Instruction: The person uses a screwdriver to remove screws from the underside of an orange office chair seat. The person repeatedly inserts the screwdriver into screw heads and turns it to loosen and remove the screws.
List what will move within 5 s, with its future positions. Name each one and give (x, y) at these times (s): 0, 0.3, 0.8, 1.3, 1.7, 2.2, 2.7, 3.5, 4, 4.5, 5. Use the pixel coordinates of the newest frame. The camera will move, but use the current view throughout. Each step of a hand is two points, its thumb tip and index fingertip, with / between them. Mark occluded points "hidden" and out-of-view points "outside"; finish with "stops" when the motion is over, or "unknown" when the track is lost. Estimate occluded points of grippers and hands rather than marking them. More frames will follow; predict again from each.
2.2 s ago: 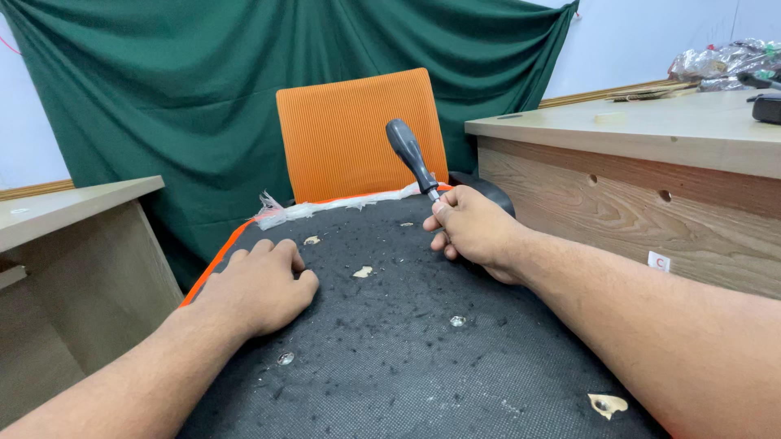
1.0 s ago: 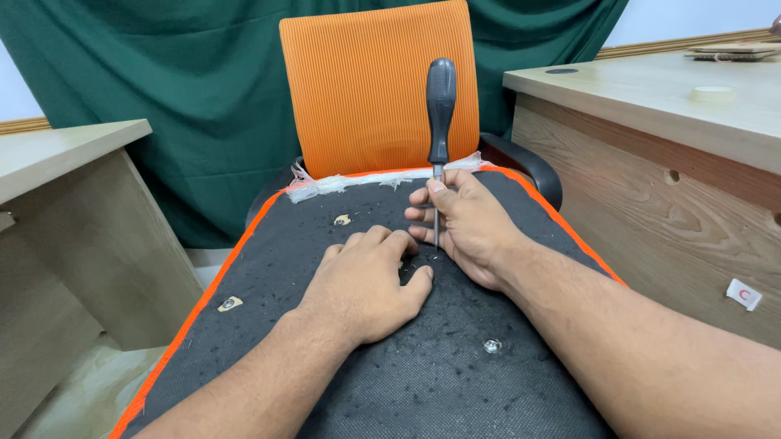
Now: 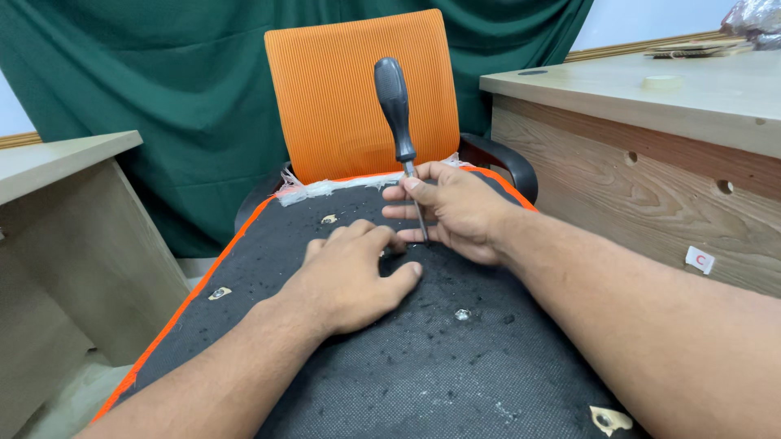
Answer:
black-handled screwdriver: (405, 150) (401, 140) (429, 165) (404, 189) (401, 189) (402, 182) (398, 180) (399, 180) (390, 182) (405, 178) (401, 179)
left hand: (415, 273)/(393, 251) (462, 301)/(425, 257) (403, 273)/(396, 270) (432, 290)/(430, 290) (429, 309)/(419, 308) (418, 304)/(413, 305) (419, 306)/(416, 305) (416, 304)/(415, 302) (426, 308)/(400, 304) (422, 306)/(415, 302) (424, 308)/(402, 307)
right hand: (409, 177)/(398, 183) (403, 166)/(391, 175) (413, 187)/(406, 167) (409, 154)/(385, 185) (408, 154)/(384, 180) (408, 151)/(387, 173) (395, 162)/(393, 177) (406, 164)/(381, 174) (403, 168)/(376, 179) (405, 164)/(383, 167) (404, 171)/(384, 172)

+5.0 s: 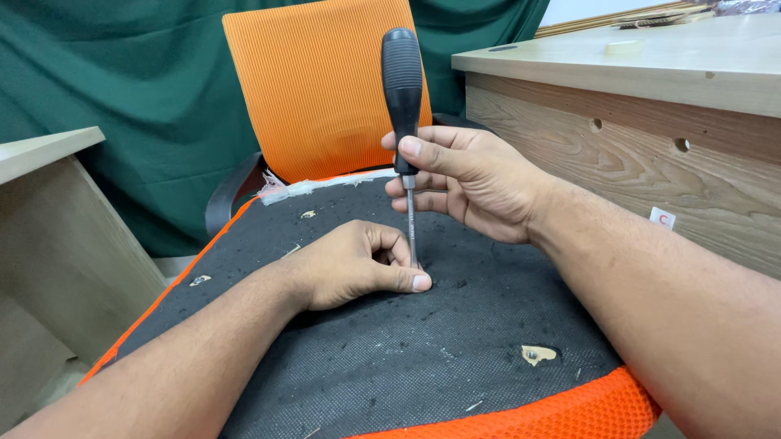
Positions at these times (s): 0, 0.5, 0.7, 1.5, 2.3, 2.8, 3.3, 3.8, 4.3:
left hand: (430, 285)/(407, 285) (430, 282)/(422, 280) (427, 277)/(421, 277) (427, 280)/(410, 283) (429, 277)/(423, 281) (438, 276)/(422, 279) (429, 276)/(412, 281) (427, 268)/(412, 279) (432, 285)/(421, 280)
right hand: (410, 143)/(389, 146) (416, 142)/(388, 145) (415, 148)/(383, 155) (404, 154)/(386, 155) (411, 150)/(386, 145) (413, 146)/(402, 153) (414, 148)/(388, 154) (407, 152)/(397, 162) (407, 186)/(395, 181)

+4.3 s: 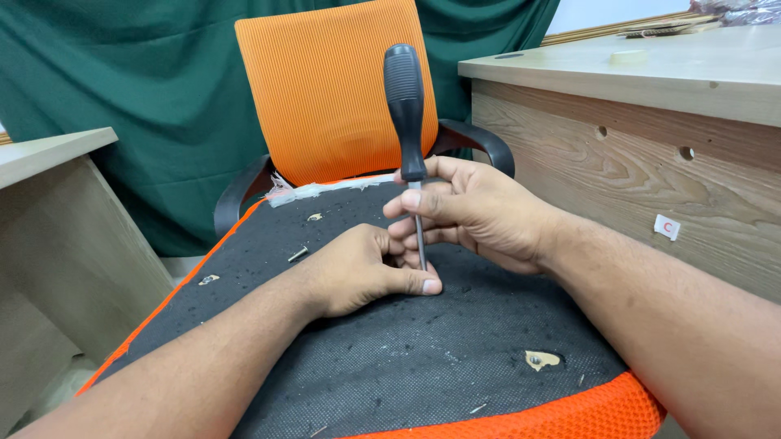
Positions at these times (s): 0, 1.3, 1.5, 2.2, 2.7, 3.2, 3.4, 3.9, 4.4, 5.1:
black-handled screwdriver: (414, 165) (408, 168) (410, 167) (438, 159) (443, 156) (434, 160) (424, 167) (413, 164) (414, 163) (398, 166)
left hand: (437, 289)/(426, 284) (431, 291)/(406, 290) (433, 289)/(423, 286) (435, 286)/(411, 286) (430, 290)/(412, 288) (428, 290)/(418, 287) stops
right hand: (413, 192)/(401, 186) (409, 226)/(398, 231) (406, 222)/(397, 235) (425, 206)/(421, 231) (430, 197)/(427, 227) (424, 205)/(424, 236) (419, 212)/(421, 239) (411, 214)/(423, 237) (409, 214)/(418, 233) (403, 225)/(410, 246)

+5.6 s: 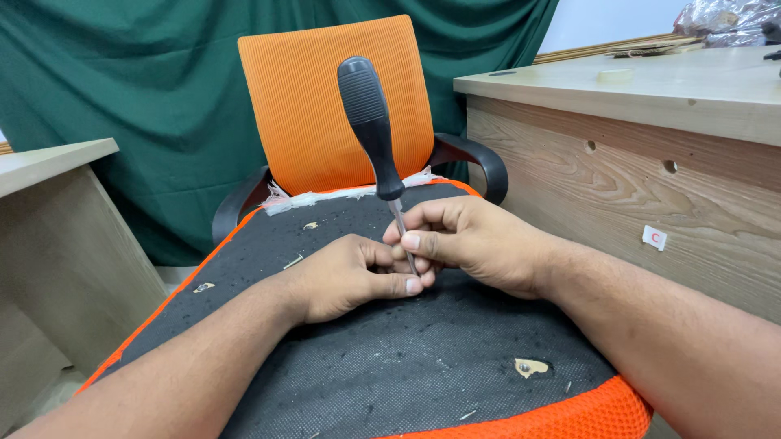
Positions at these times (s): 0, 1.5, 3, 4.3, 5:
black-handled screwdriver: (388, 182) (404, 180) (410, 181) (407, 184) (403, 184)
left hand: (419, 284)/(424, 285) (424, 288)/(428, 292) (426, 290)/(404, 298) (426, 293)/(427, 295) (426, 298)/(397, 305)
right hand: (404, 240)/(388, 244) (408, 230)/(402, 240) (402, 236)/(409, 235) (407, 232)/(395, 249) (402, 237)/(406, 267)

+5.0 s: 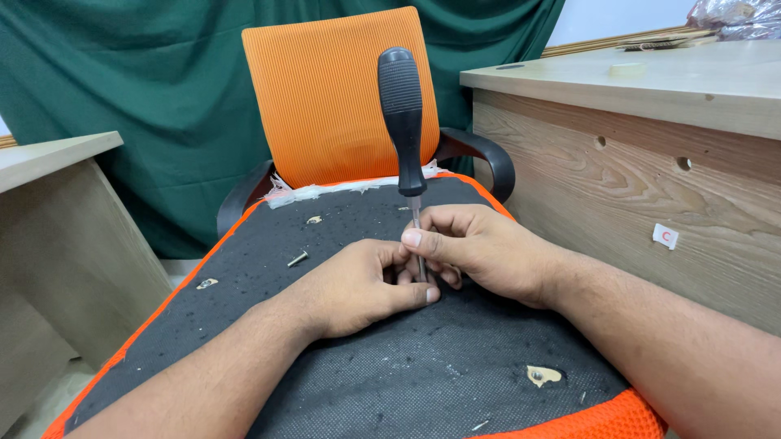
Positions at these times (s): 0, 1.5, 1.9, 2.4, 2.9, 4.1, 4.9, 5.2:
black-handled screwdriver: (411, 179) (454, 185) (449, 166) (429, 176) (423, 175) (412, 177) (410, 178) (393, 182)
left hand: (433, 296)/(403, 302) (418, 285)/(425, 283) (428, 295)/(422, 297) (425, 292)/(429, 291) (424, 291)/(419, 300) (430, 291)/(404, 300) (428, 291)/(421, 296) (425, 293)/(416, 294)
right hand: (409, 234)/(413, 264) (412, 230)/(412, 256) (435, 196)/(442, 235) (413, 212)/(421, 242) (407, 225)/(414, 224) (412, 226)/(408, 235) (413, 223)/(397, 236) (403, 235)/(400, 243)

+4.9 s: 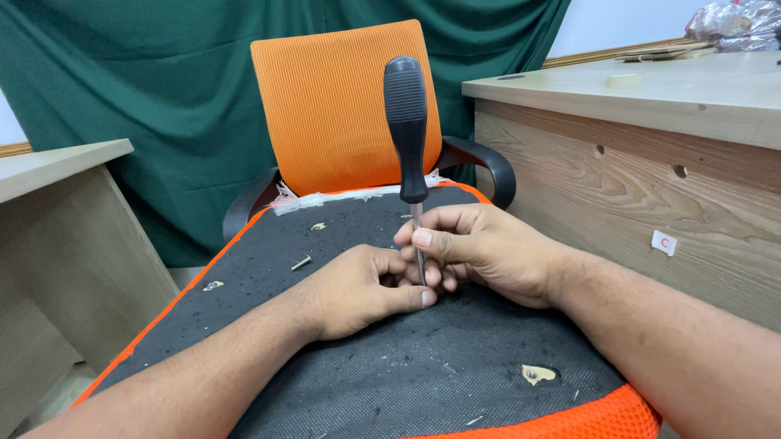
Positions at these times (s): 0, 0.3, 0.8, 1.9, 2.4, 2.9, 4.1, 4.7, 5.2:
black-handled screwdriver: (414, 187) (397, 191) (408, 188) (402, 190) (394, 191) (402, 187) (412, 185) (402, 192) (416, 184)

